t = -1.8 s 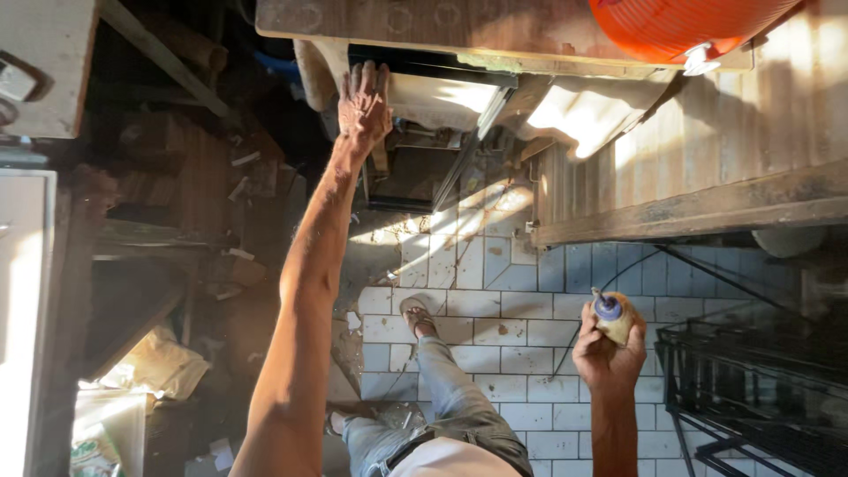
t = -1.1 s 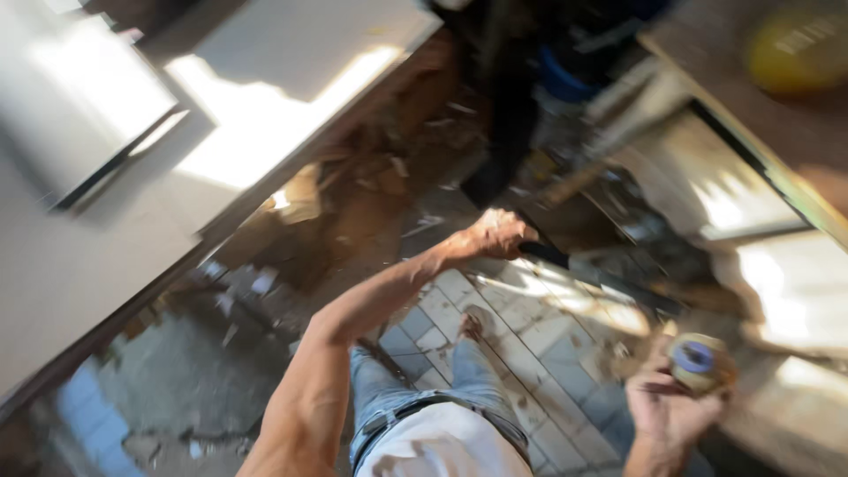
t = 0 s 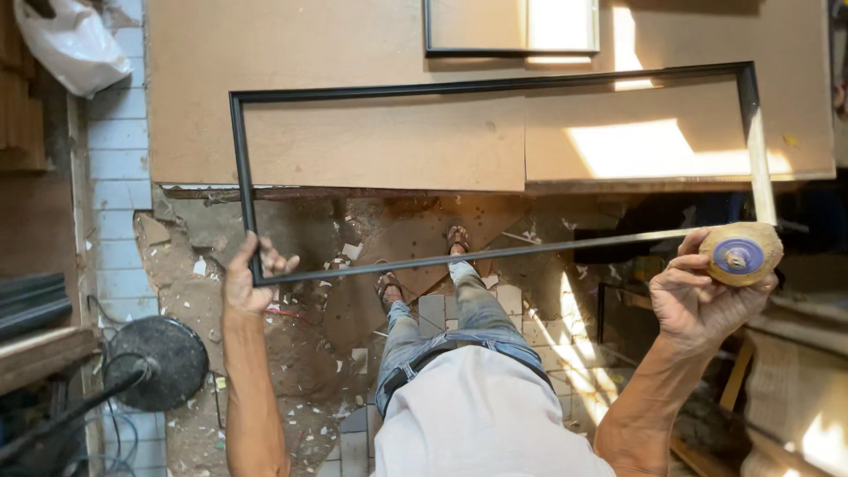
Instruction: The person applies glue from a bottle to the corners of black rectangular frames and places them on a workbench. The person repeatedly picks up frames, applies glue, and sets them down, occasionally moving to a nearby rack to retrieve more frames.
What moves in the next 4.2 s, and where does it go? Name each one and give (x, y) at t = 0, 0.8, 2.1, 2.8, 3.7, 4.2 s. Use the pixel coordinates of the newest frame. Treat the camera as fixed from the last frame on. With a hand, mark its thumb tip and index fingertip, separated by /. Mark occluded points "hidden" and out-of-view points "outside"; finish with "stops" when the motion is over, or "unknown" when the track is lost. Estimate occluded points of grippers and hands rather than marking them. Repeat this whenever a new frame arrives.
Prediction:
yellow glue bottle with purple nozzle: (742, 254) (526, 95) (289, 195) (278, 64) (371, 90) (628, 98)
black rectangular frame: (504, 172) (454, 134) (393, 155) (396, 156) (441, 144) (443, 178)
left hand: (245, 231)/(258, 246) (249, 228)/(217, 219) (295, 252)/(254, 241) (292, 257)/(256, 244) (274, 259)/(254, 243) (222, 257)/(212, 247)
right hand: (767, 279)/(725, 247) (515, 106)/(513, 86) (287, 223)/(270, 181) (274, 84)/(266, 54) (359, 98)/(360, 56) (600, 98)/(634, 74)

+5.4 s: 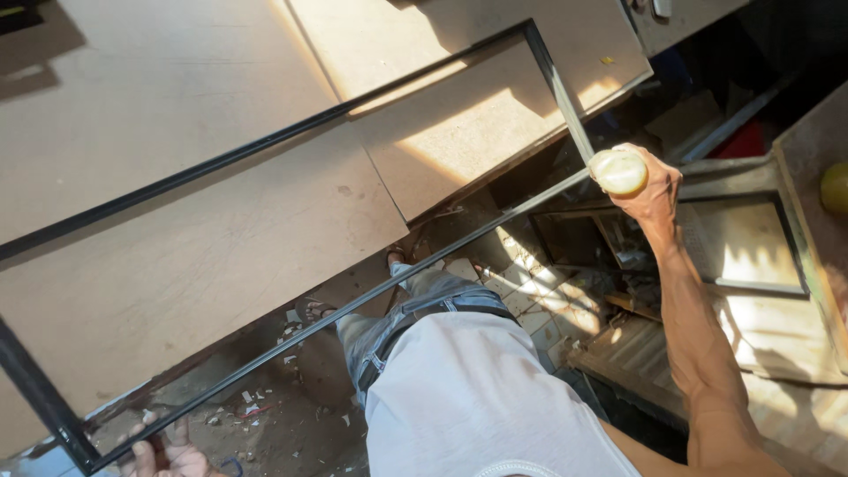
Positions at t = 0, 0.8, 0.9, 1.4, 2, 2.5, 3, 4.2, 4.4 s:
yellow glue bottle with purple nozzle: (617, 172) (191, 298) (88, 356) (220, 265) (386, 194) (505, 143) (473, 247) (568, 249) (563, 267)
black rectangular frame: (311, 238) (345, 177) (349, 177) (355, 161) (365, 164) (367, 173) (364, 197) (231, 49) (248, 8)
left hand: (129, 440)/(123, 438) (160, 390)/(153, 377) (153, 403)/(140, 386) (150, 389)/(146, 371) (129, 406)/(128, 390) (5, 450)/(79, 390) outside/(118, 452) (405, 243)/(387, 223) (421, 209)/(385, 163)
right hand: (600, 180)/(621, 149) (206, 301)/(177, 292) (101, 354)/(67, 351) (228, 283)/(211, 273) (423, 142)/(413, 133) (462, 165)/(450, 149) (481, 257)/(457, 239) (577, 253)/(555, 236) (574, 275)/(551, 252)

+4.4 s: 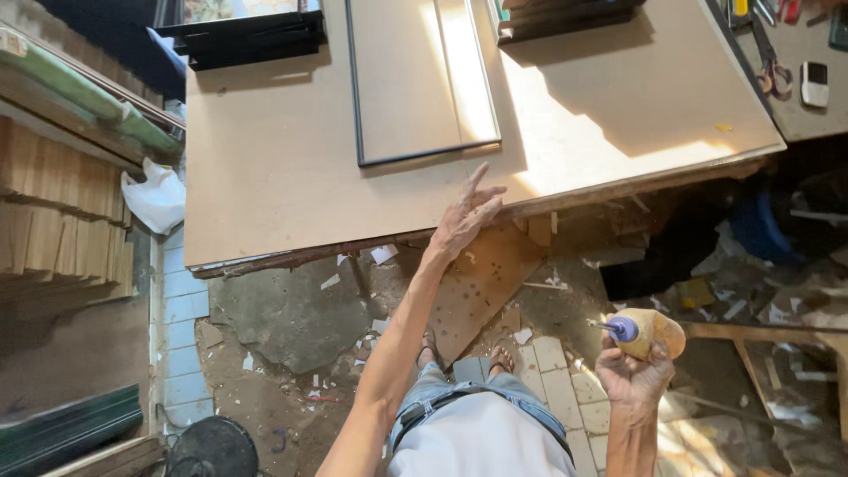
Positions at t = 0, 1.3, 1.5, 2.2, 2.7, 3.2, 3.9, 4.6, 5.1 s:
yellow glue bottle with purple nozzle: (647, 334) outside outside outside (804, 364) (663, 202) (450, 145) (316, 224) (304, 247)
black rectangular frame: hidden outside outside (713, 380) (536, 285) (475, 201) (443, 191) (388, 213) (378, 214)
left hand: (494, 204)/(481, 171) outside outside (658, 336)/(661, 326) (341, 287)/(337, 305) (263, 291)/(277, 288) (286, 301)/(252, 300) (304, 301)/(274, 301) (307, 304)/(279, 302)
right hand: (656, 344)/(636, 317) outside outside outside (836, 385)/(790, 341) (685, 206)/(644, 192) (447, 164)/(445, 160) (321, 239)/(318, 228) (304, 268)/(292, 240)

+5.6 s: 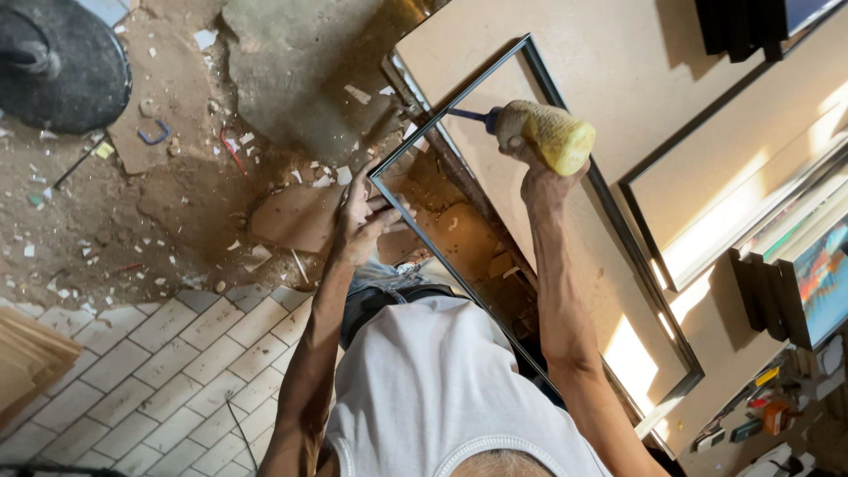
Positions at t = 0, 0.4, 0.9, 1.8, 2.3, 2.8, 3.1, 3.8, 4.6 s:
yellow glue bottle with purple nozzle: (543, 134) (592, 85) (578, 147) (695, 417) (658, 457) outside (636, 448) (480, 235) (567, 340)
black rectangular frame: (537, 238) (546, 245) (557, 259) (496, 248) (477, 231) (491, 233) (490, 229) (542, 280) (546, 267)
left hand: (397, 211)/(373, 160) (393, 212)/(370, 162) (385, 202)/(358, 151) (340, 125)/(338, 97) (326, 130)/(330, 116) (321, 129)/(325, 125) (322, 150)/(322, 134) (370, 202)/(368, 181) (358, 191)/(356, 172)
right hand: (522, 133)/(547, 107) (571, 86)/(598, 66) (553, 142)/(599, 120) (702, 405)/(700, 394) unknown

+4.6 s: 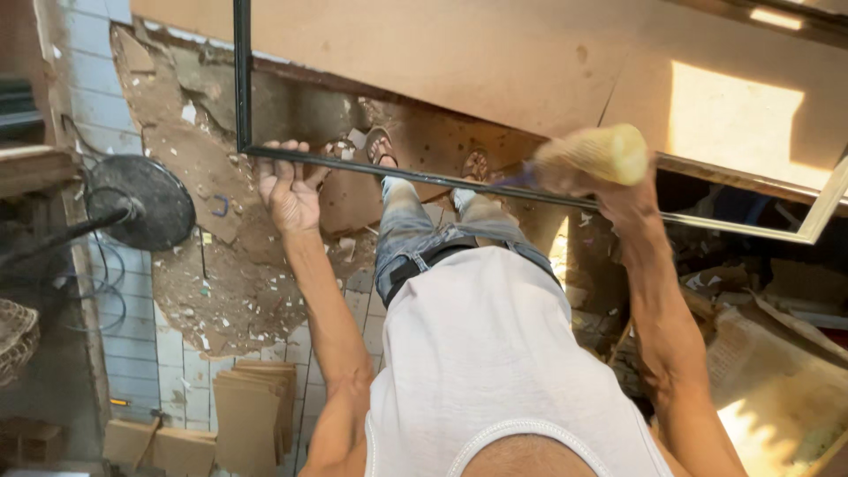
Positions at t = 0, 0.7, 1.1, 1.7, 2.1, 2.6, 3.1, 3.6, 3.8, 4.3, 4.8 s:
yellow glue bottle with purple nozzle: (592, 159) (750, 210) (658, 208) (616, 174) (619, 185) (613, 191) (606, 199) (603, 204) (602, 202) (594, 205) (599, 209)
black rectangular frame: (543, 86) (556, 81) (582, 80) (590, 81) (597, 77) (580, 77) (559, 71) (534, 66) (535, 68) (522, 49) (522, 56)
left hand: (285, 159)/(272, 144) (170, 42)/(218, 60) (229, 9)/(263, 38) (238, 2)/(266, 30) outside/(267, 27) outside/(265, 25) outside/(248, 18) outside/(221, 12) outside/(218, 14) outside/(212, 15) outside/(208, 13)
right hand: (567, 177)/(576, 141) (743, 222)/(756, 195) (655, 216)/(654, 199) (638, 187)/(619, 150) (640, 199)/(620, 161) (633, 206)/(609, 165) (626, 216)/(601, 174) (626, 222)/(602, 180) (626, 220)/(601, 179) (616, 221)/(588, 179) (621, 228)/(595, 185)

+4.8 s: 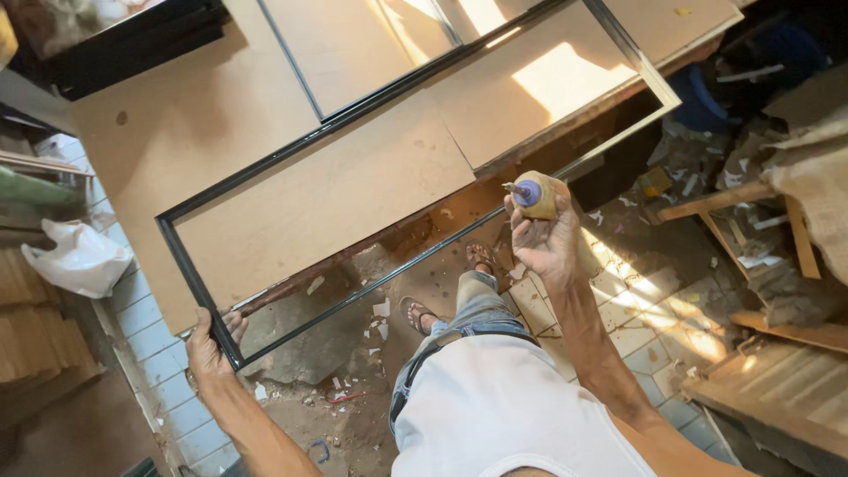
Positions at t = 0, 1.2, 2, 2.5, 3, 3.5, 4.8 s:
yellow glue bottle with purple nozzle: (537, 196) (528, 183) (493, 190) (579, 188) (609, 180) (611, 174) (672, 173)
black rectangular frame: (413, 168) (430, 159) (393, 249) (401, 220) (381, 208) (358, 226) (338, 49)
left hand: (194, 300)/(222, 304) (200, 290)/(229, 293) outside outside outside/(425, 457) outside/(423, 461) (401, 203)/(415, 196)
right hand: (560, 192)/(520, 186) (548, 174)/(513, 169) (517, 182)/(475, 187) (599, 179)/(556, 182) (631, 176)/(584, 177) (633, 170)/(586, 172) (697, 174)/(653, 160)

